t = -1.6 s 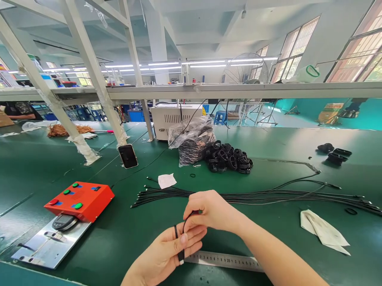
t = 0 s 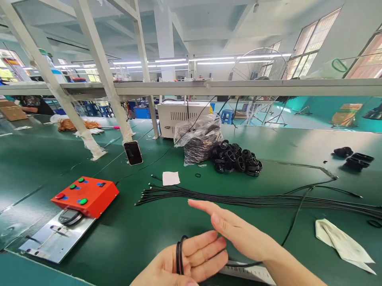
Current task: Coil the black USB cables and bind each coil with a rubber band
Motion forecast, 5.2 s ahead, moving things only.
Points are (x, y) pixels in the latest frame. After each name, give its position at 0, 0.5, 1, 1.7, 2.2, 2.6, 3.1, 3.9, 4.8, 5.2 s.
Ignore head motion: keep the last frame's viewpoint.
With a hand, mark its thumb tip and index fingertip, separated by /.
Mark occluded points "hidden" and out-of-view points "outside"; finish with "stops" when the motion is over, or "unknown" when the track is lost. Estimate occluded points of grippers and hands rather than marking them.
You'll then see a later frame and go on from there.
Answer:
black USB cable: (180, 256) (183, 257) (174, 255) (175, 248) (169, 254) (171, 241) (175, 271) (184, 260) (165, 235) (172, 257)
left hand: outside/(214, 233) outside/(220, 244) (187, 234)/(199, 219) (186, 232)/(193, 219) (181, 230)/(195, 228) (176, 223)/(183, 211) (182, 237)/(201, 248) (190, 234)/(202, 236) (167, 217)/(168, 204) (181, 239)/(195, 234)
right hand: (211, 213)/(194, 203) (187, 218)/(175, 234) (179, 246)/(181, 260) (196, 264)/(196, 266) (186, 228)/(183, 237) (197, 273)/(201, 278) (187, 228)/(185, 232) (192, 232)/(197, 232) (202, 271)/(214, 280) (186, 215)/(188, 226)

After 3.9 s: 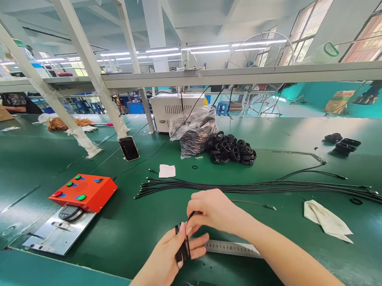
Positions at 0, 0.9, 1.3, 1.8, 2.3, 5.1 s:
black USB cable: (182, 245) (164, 224) (171, 242) (171, 232) (169, 237) (168, 239)
left hand: (187, 221)/(199, 223) (166, 208)/(165, 196) (179, 226)/(192, 221) (174, 221)/(173, 205) (178, 229)/(189, 221) unknown
right hand: (189, 219)/(194, 219) (199, 253)/(211, 260) (183, 204)/(186, 214) (177, 224)/(181, 236) (178, 243)/(184, 247) (166, 246)/(164, 236)

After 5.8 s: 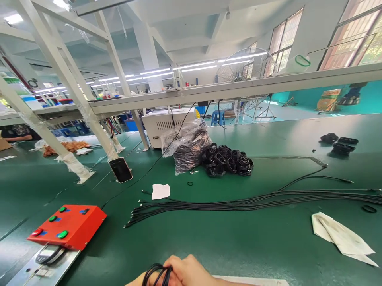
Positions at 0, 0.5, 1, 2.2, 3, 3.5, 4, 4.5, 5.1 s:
black USB cable: (158, 275) (164, 268) (166, 271) (169, 257) (175, 264) (180, 267) (167, 223) (161, 220) (162, 221)
black rubber band: (190, 184) (190, 184) (190, 184) (190, 184) (190, 184) (190, 184) (190, 184) (171, 211) (173, 215)
right hand: (167, 278)/(162, 272) (166, 255)/(167, 274) (165, 254)/(163, 280) (175, 263)/(180, 284) (185, 259)/(179, 255) (182, 280)/(181, 271) (186, 196)/(185, 196) (170, 207)/(178, 211) (172, 212)/(180, 217)

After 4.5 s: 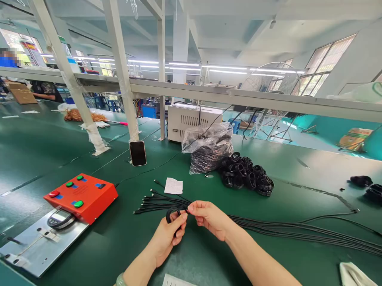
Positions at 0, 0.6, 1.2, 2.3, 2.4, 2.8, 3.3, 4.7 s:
black USB cable: (173, 216) (175, 218) (176, 220) (179, 222) (178, 223) (181, 223) (192, 221) (191, 226)
black rubber band: (186, 210) (189, 215) (194, 232) hidden hidden hidden hidden hidden
left hand: (187, 212)/(185, 216) (190, 215)/(187, 219) (191, 219)/(190, 223) (190, 232)/(189, 214) (193, 229)/(189, 209) (194, 230)/(189, 205) (197, 234)/(192, 205) (198, 237)/(194, 211)
right hand: (187, 206)/(191, 212) (190, 213)/(194, 219) (193, 230)/(193, 232) (186, 240)/(186, 244) (191, 228)/(192, 232) (193, 208)/(193, 210) (195, 206)/(197, 206) (192, 214)/(197, 211)

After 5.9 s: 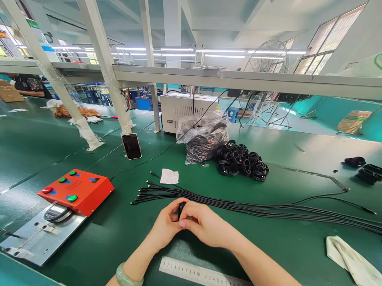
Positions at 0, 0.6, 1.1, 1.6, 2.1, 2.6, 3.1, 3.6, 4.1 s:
black USB cable: (182, 210) (180, 221) (185, 207) (183, 208) (183, 211) (184, 215) (182, 216) (183, 211) (180, 209)
left hand: (191, 220)/(187, 198) (181, 224)/(187, 198) (189, 218)/(183, 188) (191, 220)/(184, 188) (191, 223)/(189, 194) (190, 227)/(191, 199) (187, 222)/(190, 197) (189, 225)/(189, 197) (191, 219)/(186, 192)
right hand: (186, 218)/(187, 223) (190, 202)/(185, 210) (186, 198)/(193, 207) (184, 203)/(189, 210) (184, 207)/(190, 212) (186, 207)/(194, 214) (185, 205)/(192, 215) (185, 208)/(191, 215) (185, 213)/(187, 212)

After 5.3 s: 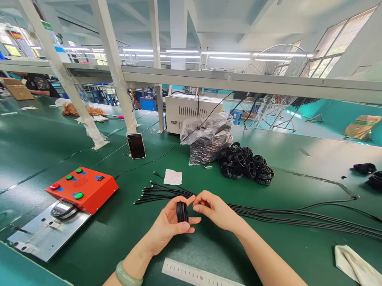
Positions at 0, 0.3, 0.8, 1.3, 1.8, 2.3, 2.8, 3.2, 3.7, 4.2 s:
black USB cable: (182, 213) (183, 215) (188, 213) (185, 210) (189, 212) (192, 210) (189, 206) (186, 211) (184, 209) (183, 206)
left hand: (190, 225)/(187, 201) (185, 223)/(187, 194) (194, 226)/(189, 192) (192, 221)/(188, 195) (188, 210)/(191, 209) (189, 212)/(190, 219) (183, 202)/(184, 209) (180, 198)/(185, 199) (183, 202)/(185, 193) (183, 202)/(182, 190)
right hand: (193, 206)/(197, 208) (194, 208)/(195, 210) (187, 210)/(194, 212) (186, 207)/(191, 213) (196, 202)/(188, 199) (199, 200)/(194, 201) (197, 203)/(191, 197) (190, 217)/(191, 228) (187, 217)/(187, 224) (186, 206)/(188, 220)

